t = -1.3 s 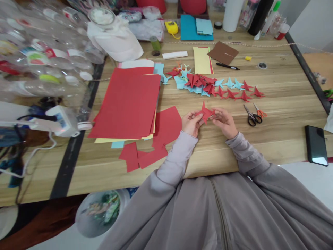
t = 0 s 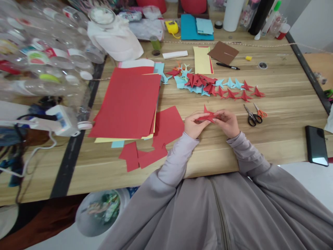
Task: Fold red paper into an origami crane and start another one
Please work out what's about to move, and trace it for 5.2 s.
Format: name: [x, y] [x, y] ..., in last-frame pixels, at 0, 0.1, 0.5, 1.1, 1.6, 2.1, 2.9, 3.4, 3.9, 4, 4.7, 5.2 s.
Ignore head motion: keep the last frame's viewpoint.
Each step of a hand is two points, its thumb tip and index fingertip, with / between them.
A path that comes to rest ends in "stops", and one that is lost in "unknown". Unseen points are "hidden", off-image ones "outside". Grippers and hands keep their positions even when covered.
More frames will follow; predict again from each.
red paper origami crane: [208, 116] [208, 116] [207, 114] [207, 114] [207, 115] [209, 118] [212, 124] stops
right hand: [212, 120]/[214, 116] [212, 120]/[213, 117] [210, 119]/[214, 117] [209, 120]/[212, 122] [210, 120]/[214, 126] [211, 120]/[211, 124] [211, 123]/[211, 119] [213, 120]/[214, 118] stops

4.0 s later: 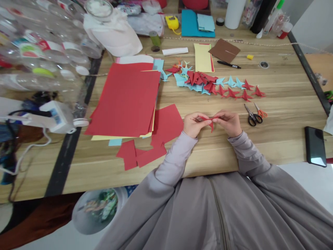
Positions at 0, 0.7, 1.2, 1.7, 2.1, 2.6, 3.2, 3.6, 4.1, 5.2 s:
left hand: [213, 121]/[208, 119] [214, 121]/[208, 119] [213, 121]/[208, 120] [212, 120]/[207, 119] [204, 109]/[206, 117] [211, 116]/[207, 117] [214, 122]/[209, 116] [214, 122]/[211, 120] [210, 117]/[206, 115] [208, 118]/[206, 117]
right hand: [212, 121]/[213, 119] [212, 120]/[214, 120] [215, 117]/[214, 120] [207, 127]/[211, 126] [208, 126]/[212, 127] [209, 125]/[213, 125] [210, 125]/[214, 125] [207, 128]/[213, 127] [209, 123]/[210, 123] [212, 124]/[210, 123]

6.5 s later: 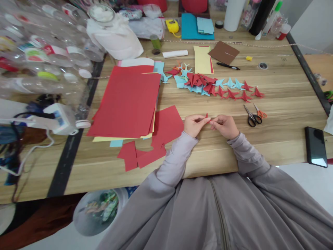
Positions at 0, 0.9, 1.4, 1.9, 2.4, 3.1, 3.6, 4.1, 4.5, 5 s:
red paper origami crane: [207, 118] [204, 124] [209, 119] [215, 129] [219, 126] [212, 118] [213, 116] [212, 114] [212, 112] [207, 115]
left hand: [212, 119]/[208, 119] [208, 115]/[207, 119] [213, 119]/[209, 119] [217, 126]/[213, 127] [220, 129]/[215, 126] [212, 121]/[210, 118] [207, 121]/[208, 109] [211, 116]/[207, 115] [200, 110]/[200, 104] [210, 120]/[205, 111]
right hand: [208, 123]/[211, 126] [205, 127]/[210, 128] [210, 121]/[213, 125] [210, 120]/[216, 125] [214, 116]/[220, 125] [211, 118]/[214, 121] [215, 114]/[216, 117] [215, 115]/[214, 116] [217, 114]/[217, 111] [210, 119]/[212, 112]

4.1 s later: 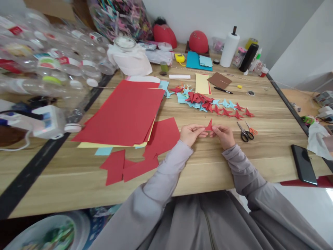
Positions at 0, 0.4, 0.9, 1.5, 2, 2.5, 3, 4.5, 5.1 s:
left hand: [207, 129]/[204, 128] [198, 123]/[198, 118] [207, 132]/[202, 125] [206, 134]/[204, 132] [209, 132]/[205, 130] [208, 133]/[206, 130] [208, 134]/[206, 132] [209, 133]/[207, 131] [208, 131]/[207, 129]
right hand: [211, 128]/[211, 129] [213, 127]/[213, 125] [207, 131]/[209, 126] [205, 134]/[205, 132] [205, 133]/[208, 130] [207, 133]/[208, 130] stops

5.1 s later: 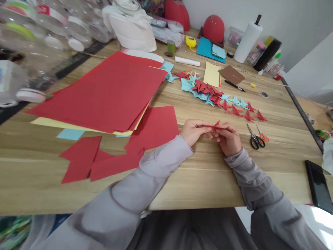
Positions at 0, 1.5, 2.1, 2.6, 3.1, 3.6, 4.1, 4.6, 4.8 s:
left hand: [216, 130]/[215, 127] [210, 128]/[213, 125] [205, 122]/[209, 120] [221, 131]/[215, 131] [218, 134]/[214, 131] [217, 133]/[212, 132] [219, 133]/[214, 130] [218, 129]/[212, 134] [218, 130]/[211, 134]
right hand: [216, 131]/[218, 128] [218, 130]/[220, 127] [220, 129]/[222, 126] [215, 133]/[217, 133] [215, 132]/[216, 131] [216, 132]/[219, 125] [214, 128]/[214, 138] stops

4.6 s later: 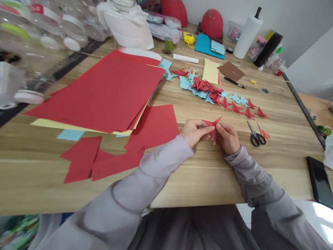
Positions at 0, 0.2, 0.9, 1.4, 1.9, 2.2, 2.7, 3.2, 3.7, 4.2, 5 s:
left hand: [218, 127]/[211, 131] [218, 128]/[211, 132] [219, 126]/[211, 130] [217, 124]/[211, 131] [213, 120]/[210, 127] [215, 121]/[210, 128] [214, 121]/[212, 128] [212, 120]/[208, 127] [211, 118]/[209, 127] [217, 125]/[211, 127] [212, 123]/[211, 128]

